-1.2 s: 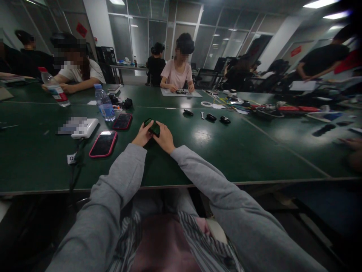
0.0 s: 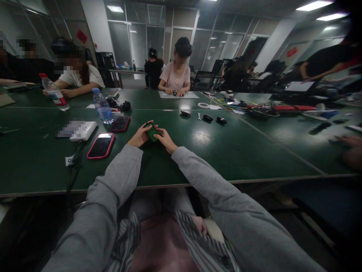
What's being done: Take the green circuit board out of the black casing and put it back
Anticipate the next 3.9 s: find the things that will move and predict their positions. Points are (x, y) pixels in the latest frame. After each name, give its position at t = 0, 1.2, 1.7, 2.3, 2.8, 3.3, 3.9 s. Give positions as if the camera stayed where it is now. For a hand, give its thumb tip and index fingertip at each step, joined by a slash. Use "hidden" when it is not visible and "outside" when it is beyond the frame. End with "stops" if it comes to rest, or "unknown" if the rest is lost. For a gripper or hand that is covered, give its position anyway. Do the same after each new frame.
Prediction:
left hand: (152, 126)/(153, 121) (149, 125)/(149, 121) (149, 125)/(150, 121) (149, 125)/(151, 120) (148, 124)/(152, 121) (147, 122)/(159, 128) (149, 123)/(155, 126)

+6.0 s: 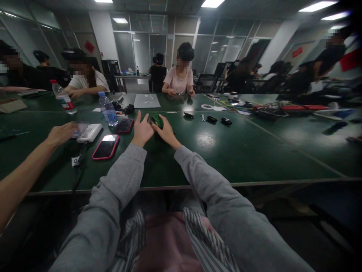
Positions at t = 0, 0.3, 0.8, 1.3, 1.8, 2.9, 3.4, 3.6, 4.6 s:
green circuit board: (157, 120) (167, 119) (178, 128) (262, 130) (264, 130) (255, 131) (162, 127) (151, 132) (159, 132)
black casing: (158, 135) (158, 135) (174, 137) (254, 139) (256, 139) (252, 134) (161, 131) (151, 136) (162, 132)
left hand: (139, 110)/(151, 110) (142, 111)/(152, 111) (147, 118)/(151, 118) (151, 122)/(155, 123) (154, 123)/(158, 124) (155, 124)/(159, 126) (157, 126)/(155, 124) (153, 125)/(151, 124) (155, 123)/(163, 127)
right hand: (152, 125)/(157, 115) (163, 121)/(167, 116) (175, 134)/(175, 124) (253, 133)/(267, 126) (258, 135)/(269, 128) (252, 136)/(257, 131) (162, 135)/(164, 123) (150, 141)/(153, 127) (162, 128)/(166, 129)

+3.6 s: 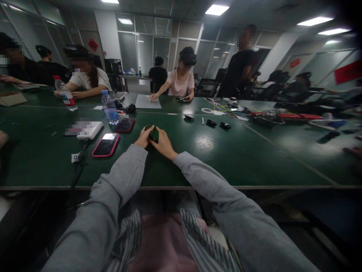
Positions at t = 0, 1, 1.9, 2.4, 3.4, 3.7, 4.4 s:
green circuit board: (153, 132) (161, 132) (152, 131) (148, 131) (147, 128) (150, 125) (170, 121)
black casing: (153, 135) (165, 132) (167, 128) (174, 129) (163, 139) stops
left hand: (155, 125)/(152, 124) (157, 124)/(165, 127) unknown
right hand: (151, 141)/(154, 127) (164, 129)/(168, 130) (166, 128)/(169, 125) (169, 130)/(177, 125) (171, 128)/(168, 127) (154, 131)/(152, 124) (167, 122)/(172, 118)

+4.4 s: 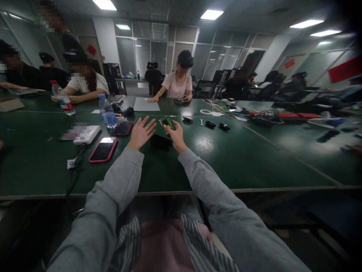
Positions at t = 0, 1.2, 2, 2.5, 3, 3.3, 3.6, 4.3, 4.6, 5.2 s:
green circuit board: (167, 124) hidden hidden (207, 128) (155, 139) (158, 138) (158, 136) (159, 137) (157, 139) (152, 141)
black casing: (161, 142) hidden hidden (205, 133) (155, 143) (157, 141) (158, 139) (162, 141) (161, 140) (158, 137)
left hand: (141, 119)/(149, 117) (147, 127)/(149, 127) (148, 128)/(151, 128) (148, 128)/(150, 128) (156, 134)/(155, 131) (156, 133)/(154, 129) (156, 130)/(155, 129) (156, 130)/(156, 126) (156, 130)/(159, 130) (155, 128)/(161, 132)

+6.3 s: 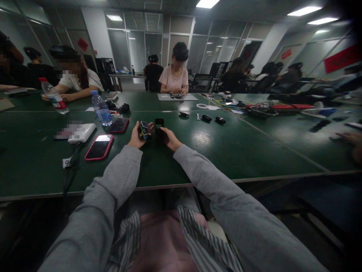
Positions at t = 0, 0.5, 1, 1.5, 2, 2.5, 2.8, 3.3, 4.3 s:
green circuit board: (144, 131) (141, 130) (139, 128) (141, 128) (141, 126) (156, 118) (155, 122) (156, 123) (177, 128)
black casing: (159, 130) (158, 132) (155, 136) (157, 139) (157, 139) (157, 139) (157, 139) (157, 139) (176, 135)
left hand: (139, 121)/(148, 122) (134, 120)/(144, 121) (133, 118)/(143, 118) (134, 117)/(147, 117) (134, 115)/(146, 115) (144, 116)/(148, 115) (148, 120)/(149, 119) (151, 119)/(150, 118) (137, 117)/(144, 120)
right hand: (160, 128)/(159, 128) (159, 135)/(159, 131) (160, 137)/(157, 133) (164, 132)/(162, 129) (140, 137)/(141, 127) (166, 115)/(159, 118) (162, 121)/(156, 123) (151, 127)/(158, 123) (177, 133)/(179, 123)

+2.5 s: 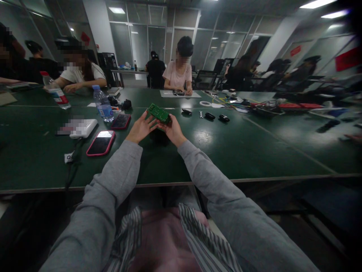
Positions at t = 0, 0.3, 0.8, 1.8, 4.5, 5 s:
green circuit board: (159, 114) (158, 118) (158, 119) (180, 125) hidden (217, 124)
black casing: (158, 136) (158, 136) (158, 136) (179, 133) hidden (215, 129)
left hand: (146, 112)/(151, 111) (151, 116)/(151, 115) (153, 116)/(153, 115) (139, 113)/(146, 116) (141, 116)/(150, 121) (144, 115)/(150, 121)
right hand: (169, 112)/(162, 115) (165, 117)/(158, 119) (154, 124)/(161, 120) (180, 130)/(182, 120) unknown

